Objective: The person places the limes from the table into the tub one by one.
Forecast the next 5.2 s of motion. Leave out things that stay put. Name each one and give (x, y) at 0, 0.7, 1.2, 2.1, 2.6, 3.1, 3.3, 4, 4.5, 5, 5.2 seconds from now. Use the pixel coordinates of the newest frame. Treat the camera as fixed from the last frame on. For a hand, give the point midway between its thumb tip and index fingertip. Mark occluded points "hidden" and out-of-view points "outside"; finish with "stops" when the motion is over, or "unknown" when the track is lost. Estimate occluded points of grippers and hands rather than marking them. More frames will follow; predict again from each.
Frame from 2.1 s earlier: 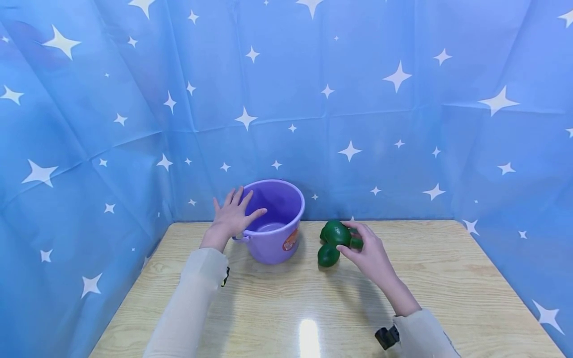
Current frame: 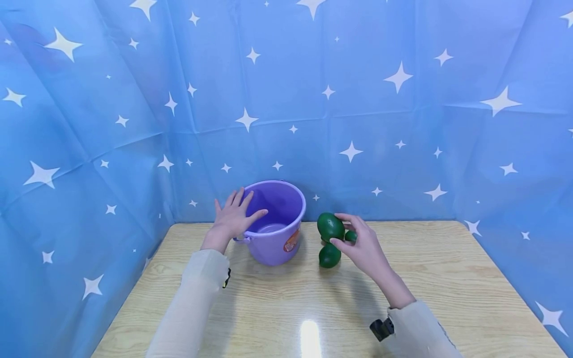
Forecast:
green lime: (331, 227) (328, 224) (325, 222) (323, 220) (320, 217) (319, 216) (318, 215) (316, 214) (313, 213) stops
right hand: (340, 228) (336, 225) (334, 223) (331, 220) (329, 218) (328, 217) (327, 216) (325, 214) (322, 213) stops

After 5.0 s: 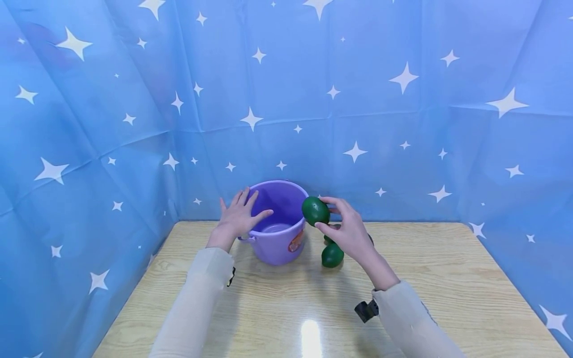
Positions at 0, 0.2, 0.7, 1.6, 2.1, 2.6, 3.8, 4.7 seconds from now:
green lime: (315, 211) (314, 210) (312, 209) (308, 206) (307, 205) (305, 204) (300, 201) (299, 201)
right hand: (324, 211) (323, 211) (321, 210) (316, 207) (314, 205) (312, 204) (309, 201) (306, 201)

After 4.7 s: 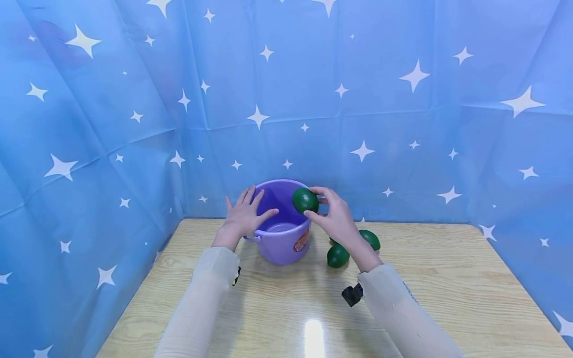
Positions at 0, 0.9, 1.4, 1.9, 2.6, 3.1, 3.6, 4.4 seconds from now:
green lime: (305, 201) (280, 226) stops
right hand: (313, 201) (316, 199) (322, 200) (328, 202) (333, 207) (336, 210) (339, 213) (341, 216)

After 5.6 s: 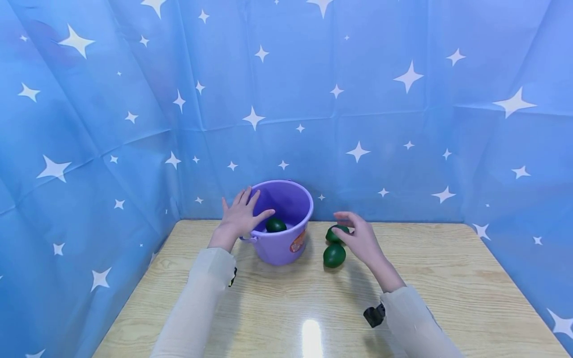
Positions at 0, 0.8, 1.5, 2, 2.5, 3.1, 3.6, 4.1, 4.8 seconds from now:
right hand: (340, 221) (342, 228) (343, 232) (343, 235) (345, 237) (346, 240) (345, 243) stops

